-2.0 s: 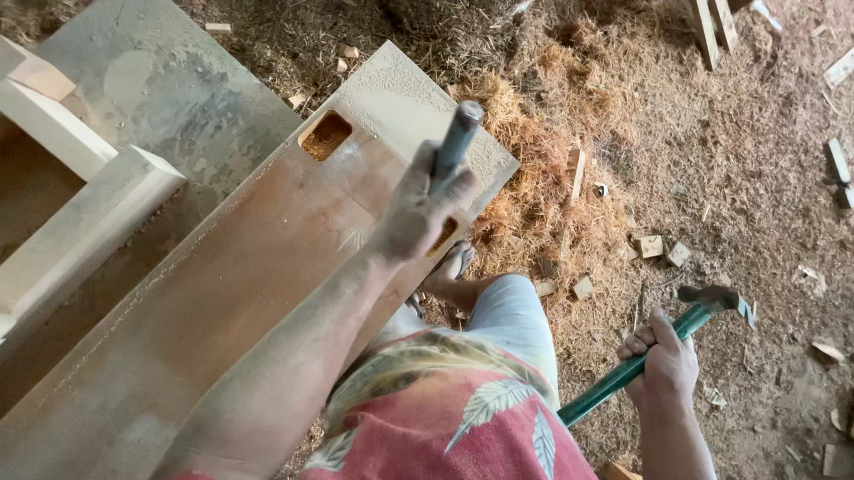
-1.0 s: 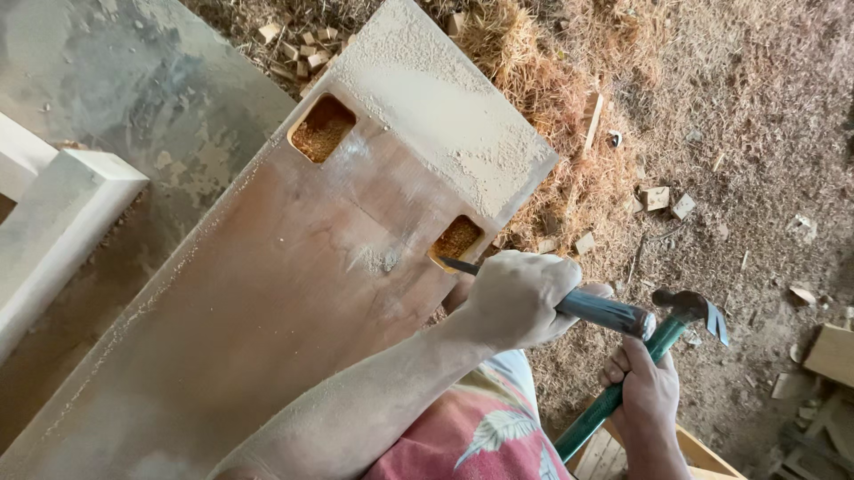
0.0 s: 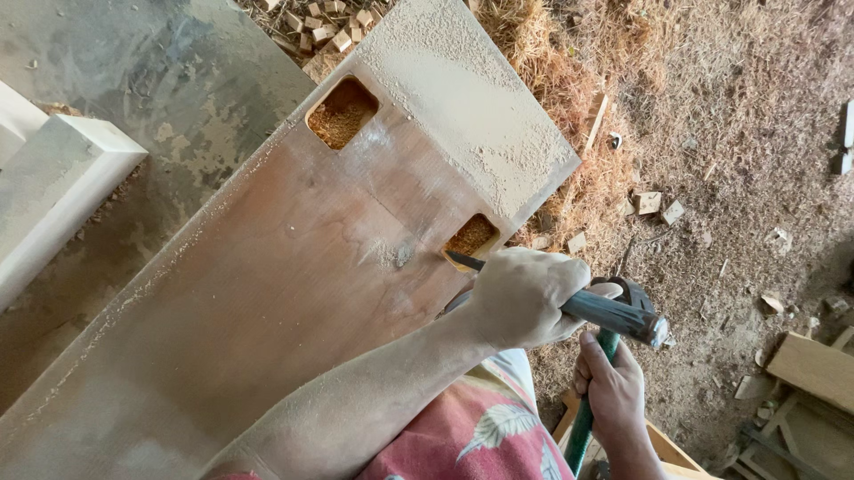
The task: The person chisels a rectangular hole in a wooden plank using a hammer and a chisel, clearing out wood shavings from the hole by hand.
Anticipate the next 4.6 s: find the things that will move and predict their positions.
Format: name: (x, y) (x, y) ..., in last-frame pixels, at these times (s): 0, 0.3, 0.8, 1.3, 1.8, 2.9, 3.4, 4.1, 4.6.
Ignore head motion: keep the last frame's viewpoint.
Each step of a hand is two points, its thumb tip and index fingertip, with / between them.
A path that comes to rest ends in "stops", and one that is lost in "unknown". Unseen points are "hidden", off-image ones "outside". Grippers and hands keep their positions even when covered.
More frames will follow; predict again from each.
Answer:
chisel with dark gray handle: (567, 301) (565, 303) (560, 305) (554, 308) (554, 300) (532, 309) (497, 274) (495, 265) (489, 254)
claw hammer with green handle: (602, 357) (602, 359) (605, 363) (643, 369) (722, 430) (694, 445) (683, 423) (778, 469) outside
left hand: (612, 300)/(567, 293) (610, 301)/(565, 294) (605, 294)/(560, 297) (596, 292)/(551, 302) (595, 281)/(554, 298) (571, 294)/(539, 304) (547, 306)/(532, 306) (532, 296)/(502, 296) (522, 283)/(501, 288)
right hand: (589, 337)/(585, 349) (588, 336)/(586, 348) (592, 336)/(592, 355) (620, 349)/(619, 358) (704, 398)/(681, 393) (689, 451)/(649, 432) (637, 459)/(632, 460) outside outside

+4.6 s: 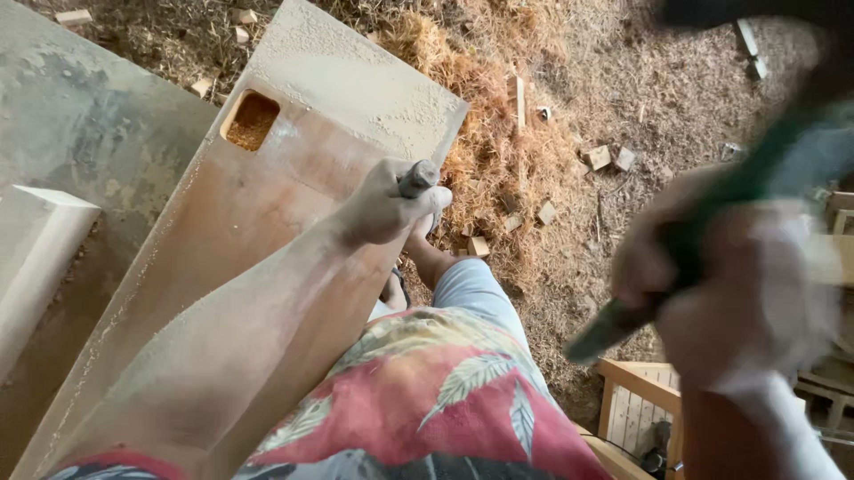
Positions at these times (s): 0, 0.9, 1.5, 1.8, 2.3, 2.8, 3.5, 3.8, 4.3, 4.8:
chisel with dark gray handle: (408, 185) (394, 187) (390, 190) (390, 186) (426, 185) (498, 253) (482, 241) (483, 238) (473, 238) (479, 239)
claw hammer with green handle: (734, 193) (570, 177) (533, 193) (615, 149) (570, 241) (569, 245) (555, 238) (554, 239) (558, 240) (548, 246)
left hand: (444, 199)/(431, 210) (431, 195)/(422, 210) (429, 198)/(425, 213) (426, 196)/(410, 212) (460, 172)/(447, 197) (522, 232)/(498, 243) (504, 214)/(482, 232) (505, 214)/(481, 230) (496, 214)/(471, 230) (501, 215)/(478, 232)
right hand: (701, 221)/(633, 260) (567, 210)/(549, 222) (516, 203)/(522, 221) (616, 186)/(574, 211) (564, 252)/(556, 271) (563, 248)/(558, 274) (547, 240)/(547, 265) (546, 244)/(548, 268) (548, 243)/(549, 267) (539, 250)/(542, 267)

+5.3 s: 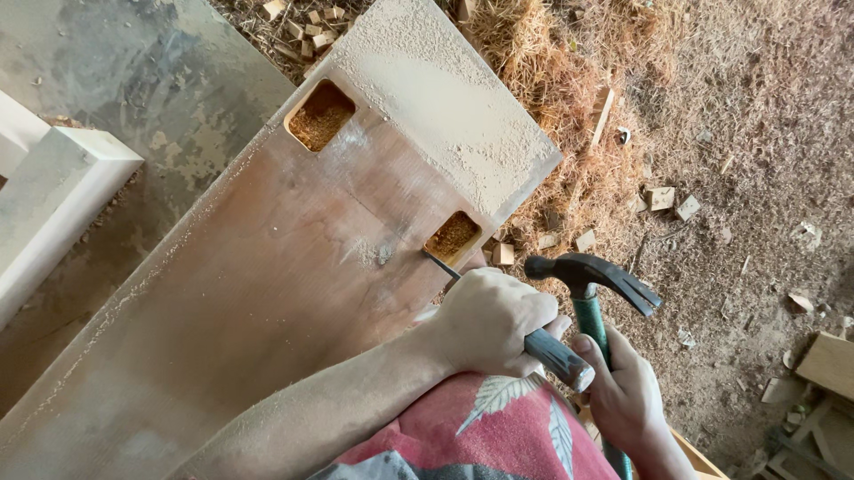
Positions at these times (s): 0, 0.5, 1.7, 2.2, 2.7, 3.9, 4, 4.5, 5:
chisel with dark gray handle: (530, 340) (520, 331) (470, 270) (456, 259) (454, 211) (471, 277) (469, 277) (470, 271) (454, 266)
claw hammer with green handle: (592, 333) (654, 355) outside outside outside (620, 420) (607, 411) (697, 464) (565, 359)
left hand: (561, 329)/(535, 329) (554, 314)/(523, 320) (513, 297)/(488, 297) (495, 286)/(469, 287) (491, 250)/(466, 266) (504, 301)/(502, 298) (507, 298)/(492, 297) (510, 284)/(488, 288) (497, 299)/(509, 286)
right hand: (581, 337)/(578, 348) (635, 363)/(627, 377) outside/(692, 478) outside outside/(663, 467) (631, 459)/(601, 420) (611, 447)/(600, 410) (650, 457)/(615, 436) (573, 394)/(565, 360)

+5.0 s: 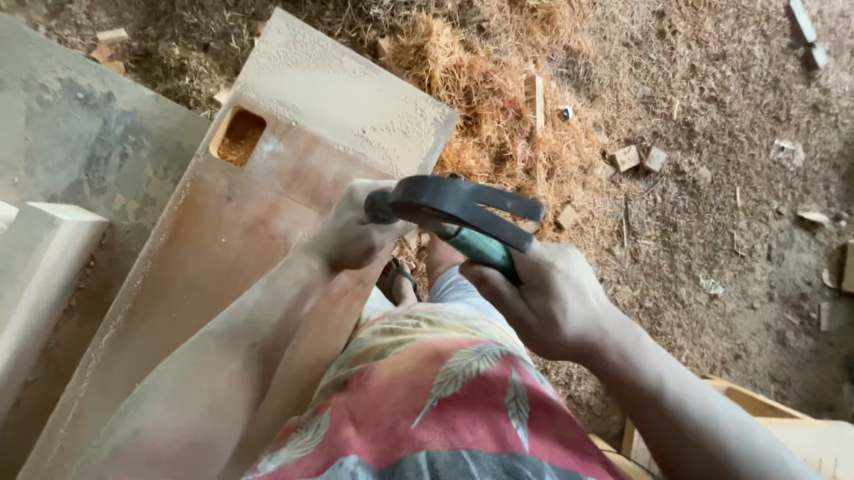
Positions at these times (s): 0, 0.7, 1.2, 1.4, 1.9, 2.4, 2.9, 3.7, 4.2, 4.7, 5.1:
chisel with dark gray handle: (377, 210) (355, 208) (353, 202) (344, 205) (343, 208) (354, 214) (349, 198) (375, 213) (378, 210) (379, 216) (375, 210)
claw hammer with green handle: (478, 245) (456, 234) (449, 209) (451, 217) (434, 212) (438, 226) (547, 233) (537, 275) (531, 283) (528, 285) (524, 285)
left hand: (419, 225)/(427, 212) (405, 207)/(392, 207) (382, 210)/(387, 200) (393, 206)/(382, 218) (385, 209)/(385, 209) (391, 204)/(411, 192) (387, 181)/(379, 197) (422, 199)/(397, 227) (425, 200)/(401, 228) (428, 207)/(402, 234) (423, 200)/(396, 226)
right hand: (490, 270)/(484, 251) (467, 240)/(474, 250) (456, 242)/(476, 234) (432, 238)/(455, 225) (441, 252)/(457, 237) (430, 244)/(440, 213) (533, 245)/(532, 258) (522, 279)/(531, 297) (519, 288)/(530, 309) (514, 291)/(531, 311) (512, 291)/(530, 312)

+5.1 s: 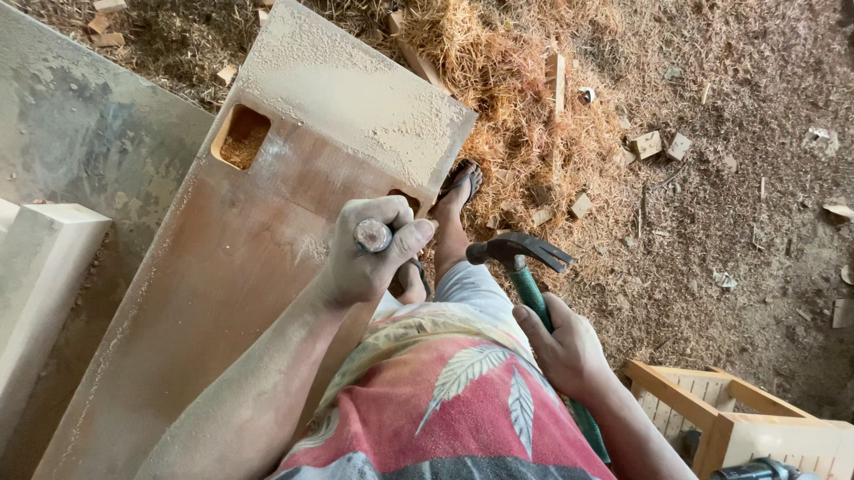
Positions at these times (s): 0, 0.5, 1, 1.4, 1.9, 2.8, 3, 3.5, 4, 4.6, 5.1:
chisel with dark gray handle: (376, 236) (380, 236) (382, 236) (398, 241) (414, 236) (392, 226) (395, 227) (363, 221) (382, 222) (398, 228) (399, 231)
claw hammer with green handle: (532, 301) (530, 300) (529, 300) (526, 294) (553, 266) (542, 329) (565, 326) (535, 304) (533, 279) (534, 272) (534, 272)
left hand: (428, 226)/(399, 253) (430, 227)/(403, 256) (431, 228)/(404, 256) (443, 232)/(417, 254) (454, 247)/(416, 259) (431, 244)/(438, 247) (438, 240)/(442, 238) (406, 222)/(421, 221) (433, 223)/(438, 229) (442, 236)/(423, 263) (444, 239)/(424, 261)
right hand: (519, 308)/(538, 328) (518, 309)/(537, 325) (516, 310)/(536, 328) (513, 305)/(532, 320) (543, 280)/(536, 296) (536, 366)/(522, 347) (558, 362)/(536, 340) (519, 346)/(525, 336) (532, 310)/(521, 308) (531, 299)/(522, 303) (531, 300)/(525, 304)

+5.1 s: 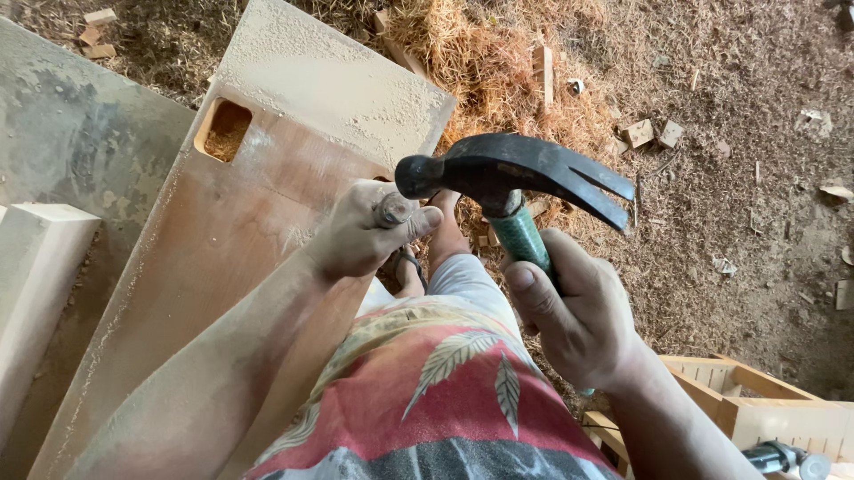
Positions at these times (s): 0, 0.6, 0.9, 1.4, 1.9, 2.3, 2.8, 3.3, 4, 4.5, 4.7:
chisel with dark gray handle: (388, 213) (380, 227) (376, 225) (370, 221) (365, 217) hidden hidden hidden (316, 225) (307, 178) (304, 161)
claw hammer with green handle: (520, 241) (506, 271) (488, 274) (466, 263) (484, 249) (450, 259) (442, 252) (439, 259) (457, 264) (445, 263) (483, 227)
left hand: (433, 219)/(414, 242) (423, 232)/(431, 210) (419, 240)/(422, 232) (408, 229)/(422, 214) (403, 231)/(413, 216) (403, 249)/(416, 237) (394, 246)/(394, 239) (391, 238)/(381, 241) (359, 224)/(375, 205) (387, 225)/(370, 241) (336, 137)/(333, 159)
right hand: (517, 267)/(515, 276) (496, 302)/(487, 250) (490, 304)/(483, 270) (473, 284)/(466, 247) (465, 271)/(483, 253) (453, 297)/(455, 253) (434, 282)/(453, 238) (434, 293)/(447, 270) (447, 303)/(460, 275) (449, 298)/(477, 278) (473, 266)/(488, 261)

